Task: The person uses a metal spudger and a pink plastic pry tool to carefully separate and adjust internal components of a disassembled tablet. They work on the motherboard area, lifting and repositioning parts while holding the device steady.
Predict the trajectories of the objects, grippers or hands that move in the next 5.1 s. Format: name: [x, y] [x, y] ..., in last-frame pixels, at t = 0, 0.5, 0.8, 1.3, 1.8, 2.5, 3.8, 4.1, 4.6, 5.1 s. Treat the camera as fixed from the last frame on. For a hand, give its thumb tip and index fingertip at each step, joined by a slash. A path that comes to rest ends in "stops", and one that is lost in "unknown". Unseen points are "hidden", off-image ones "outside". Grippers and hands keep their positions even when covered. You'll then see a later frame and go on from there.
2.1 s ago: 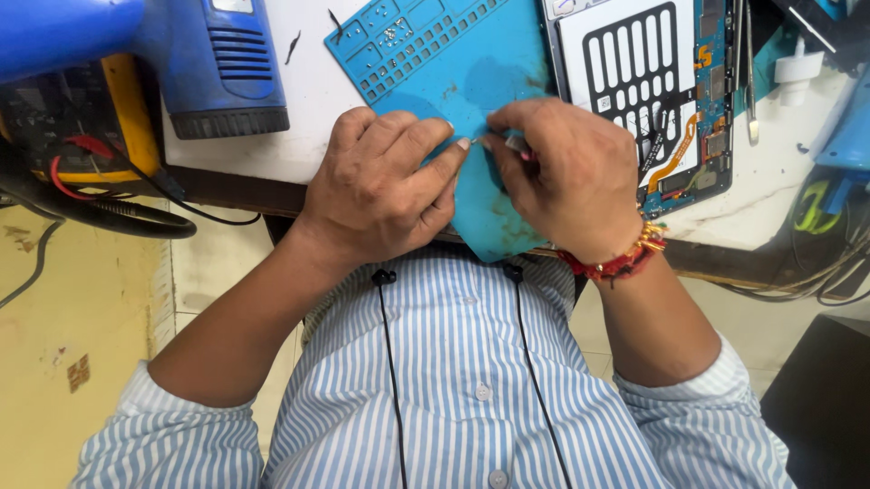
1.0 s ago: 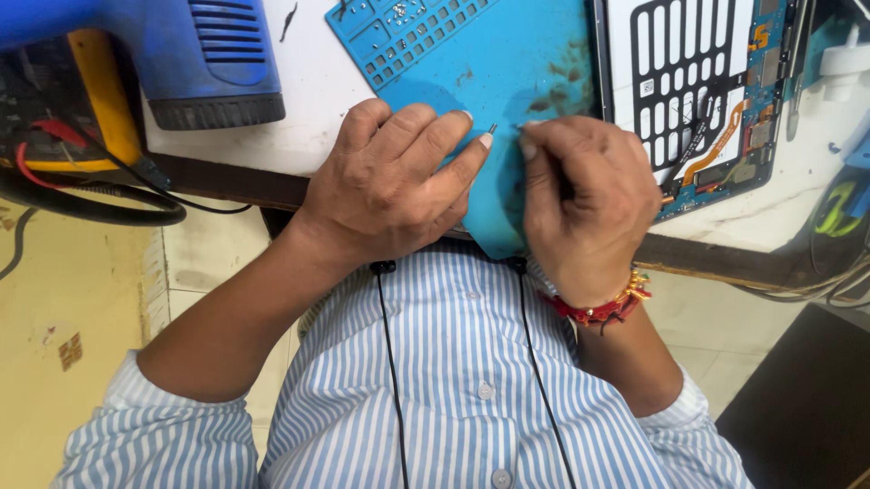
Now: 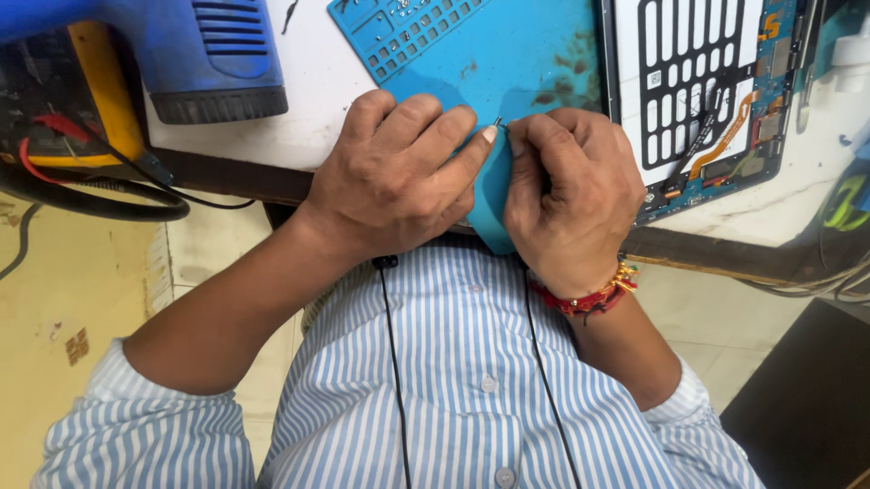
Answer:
pink utility knife: hidden hidden hidden hidden [542, 143] [521, 147] [527, 171] [529, 170] [533, 160] [536, 159]
left hand: [464, 171]/[475, 133] [460, 172]/[473, 133] [461, 172]/[476, 133] [461, 171]/[478, 130] [469, 166]/[465, 140] [454, 158]/[455, 139] [454, 166]/[464, 129] [455, 167]/[465, 130] [454, 167]/[472, 125] [455, 164]/[464, 127]
right hand: [518, 135]/[518, 136] [520, 137]/[518, 131] [515, 137]/[515, 128] [518, 140]/[514, 130] [508, 129]/[525, 89] [513, 139]/[504, 122] [501, 142]/[503, 138] [503, 142]/[509, 138] [505, 131]/[512, 129] [504, 134]/[511, 132]

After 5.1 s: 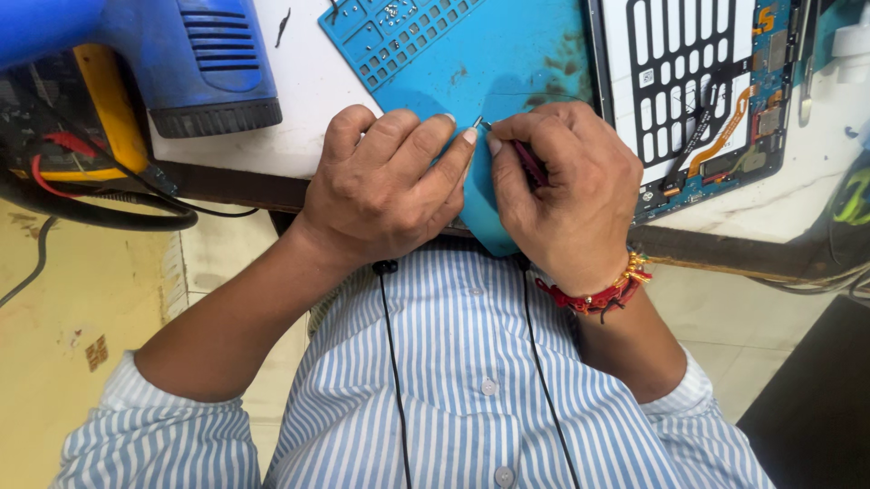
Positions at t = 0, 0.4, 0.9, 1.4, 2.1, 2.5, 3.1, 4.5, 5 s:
pink utility knife: [530, 163] [530, 163] [532, 163] hidden hidden [532, 173] hidden [654, 66] [654, 66]
left hand: [450, 169]/[459, 133] [449, 167]/[460, 130] [451, 169]/[460, 131] [451, 165]/[460, 133] [452, 161]/[461, 127] [452, 163]/[463, 129] [454, 165]/[452, 121] [450, 157]/[453, 113] [445, 154]/[449, 114]
right hand: [498, 138]/[505, 137] [497, 136]/[506, 135] [498, 133]/[504, 136] [494, 147]/[497, 139] [495, 144]/[495, 133] [496, 145]/[501, 138] [517, 136]/[511, 136] [507, 121]/[499, 123] [509, 121]/[498, 117]

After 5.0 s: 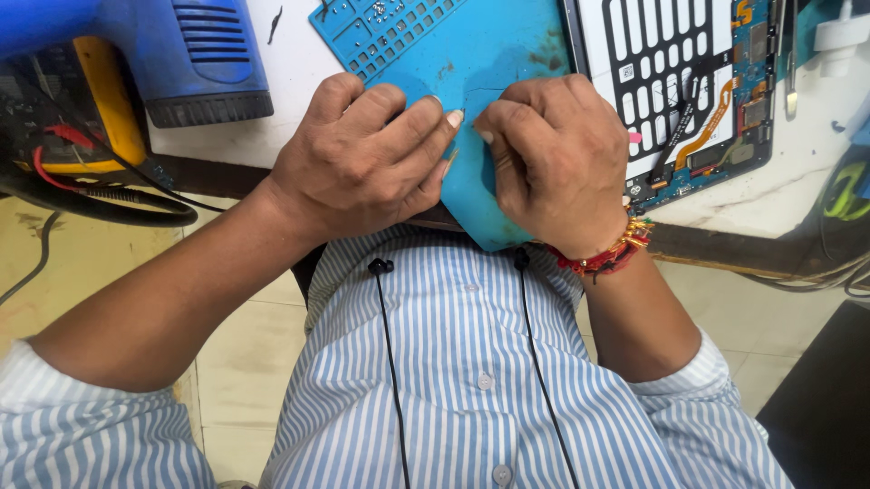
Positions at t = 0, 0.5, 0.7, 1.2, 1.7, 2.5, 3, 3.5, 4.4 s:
pink utility knife: [633, 137] [633, 137] [633, 137] [633, 137] [633, 137] [767, 116] [729, 142] [624, 211] outside
disassembled tablet: [670, 64] [670, 64] [670, 64] [670, 64] [670, 64] [622, 75] [616, 73] [574, 95] [551, 181]
tiny flex connector piece: hidden hidden hidden [474, 115] [485, 102] outside outside stops
left hand: [437, 154]/[440, 114] [435, 146]/[429, 131] [427, 140]/[427, 123] [466, 153]/[466, 111] [475, 105]/[461, 101] outside [544, 206]/[517, 133] [533, 245]/[563, 168] [434, 228]/[430, 206]
right hand: [500, 120]/[488, 117] [474, 126]/[462, 104] [469, 128]/[475, 109] [483, 136]/[499, 121] [543, 109]/[551, 98] [708, 118]/[765, 107] [664, 145]/[685, 141] [589, 214]/[598, 218] [849, 311]/[861, 242]

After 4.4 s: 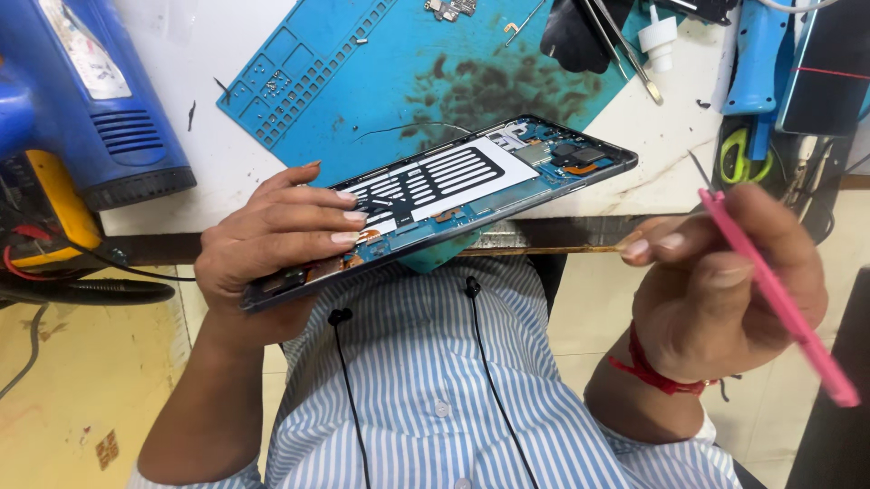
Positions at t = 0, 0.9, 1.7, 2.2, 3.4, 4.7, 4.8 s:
pink utility knife: [772, 288] [647, 262] [611, 240] [592, 231] [619, 205] [563, 271] [651, 289]
disassembled tablet: [438, 201] [429, 222] [403, 193] [398, 186] [397, 180] [470, 27] [433, 8]
left hand: [359, 258]/[348, 240] [393, 326]/[406, 310] [371, 308]/[380, 292] [375, 305]/[383, 285] [375, 299]/[382, 278] [439, 179]/[460, 90] [437, 170]/[442, 95]
right hand: [734, 272]/[739, 205] [620, 231]/[625, 187] [561, 201]/[564, 171] [541, 180]/[545, 156] [560, 178]/[543, 158] [538, 187]/[566, 168] [622, 216]/[686, 163]

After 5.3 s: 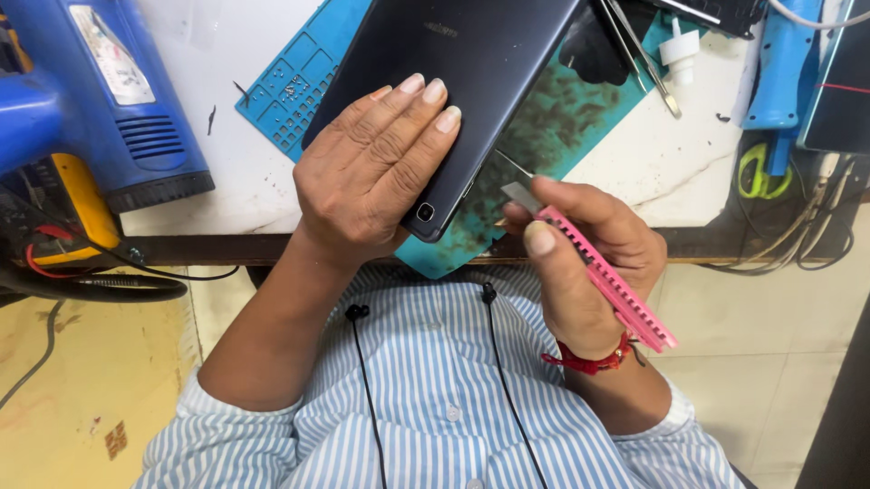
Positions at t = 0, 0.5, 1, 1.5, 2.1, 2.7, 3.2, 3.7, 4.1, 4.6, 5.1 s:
pink utility knife: [598, 272] [579, 260] [568, 262] [596, 249] [600, 250] [628, 230] [699, 281] [766, 30] outside outside [505, 44]
disassembled tablet: [449, 71] [440, 73] [435, 76] [438, 78] [443, 81] [436, 80] [509, 84] [455, 141] [450, 164] [468, 187] [474, 206]
left hand: [452, 158]/[455, 107] [448, 155]/[453, 109] [451, 151]/[457, 108] [448, 149]/[468, 109] [449, 152]/[469, 115] [454, 154]/[461, 113] [427, 192]/[410, 126] [363, 167]/[387, 122] [410, 183]/[435, 153] [440, 192]/[461, 175] [446, 193]/[463, 183]
right hand: [540, 231]/[542, 194] [507, 203]/[512, 182] [500, 192]/[506, 175] [502, 198]/[498, 183] [503, 197]/[502, 182] [550, 177]/[562, 153] [551, 229]/[602, 171] [454, 130]/[446, 44] [420, 102]/[409, 66] [402, 110]/[410, 92] [407, 122]/[403, 95]

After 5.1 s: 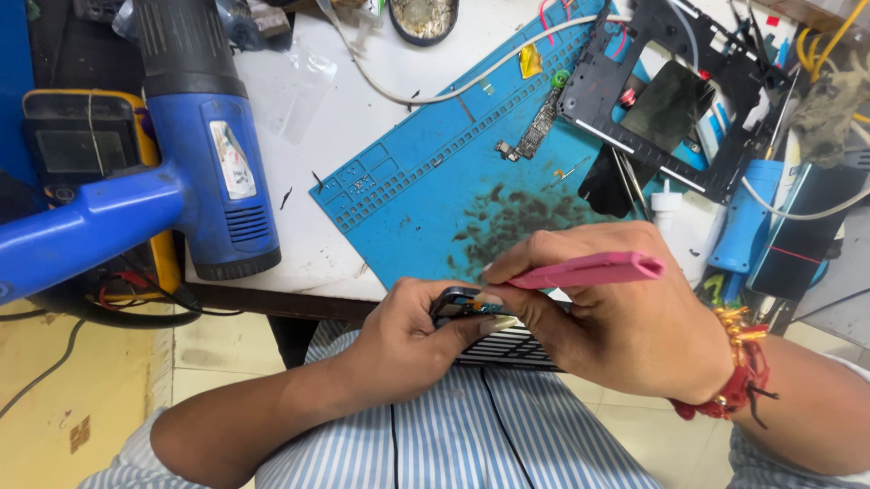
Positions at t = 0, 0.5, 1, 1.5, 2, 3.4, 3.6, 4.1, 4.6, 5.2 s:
pink utility knife: [582, 272] [576, 256] [607, 249] [619, 241] [620, 253] [686, 249] [690, 309] [700, 355] [669, 284] [674, 280]
disassembled tablet: [510, 337] [510, 340] [514, 340] [514, 344] [522, 345] [538, 341] [518, 341] [513, 346] stops
left hand: [489, 323]/[501, 314] [488, 327]/[501, 321] [486, 325]/[494, 327] [489, 335]/[503, 329] [488, 343]/[508, 329] [483, 335]/[500, 325] [481, 345]/[506, 329] [482, 351]/[513, 330] [488, 354]/[520, 333] [482, 350]/[510, 329]
right hand: [498, 300]/[500, 284] [511, 302]/[508, 285] [507, 288]/[506, 267] [518, 306]/[514, 279] [515, 320]/[512, 303] [566, 303]/[554, 273] [571, 344]/[553, 306] [568, 374]/[539, 348] [555, 357]/[530, 337] [569, 334]/[550, 313]

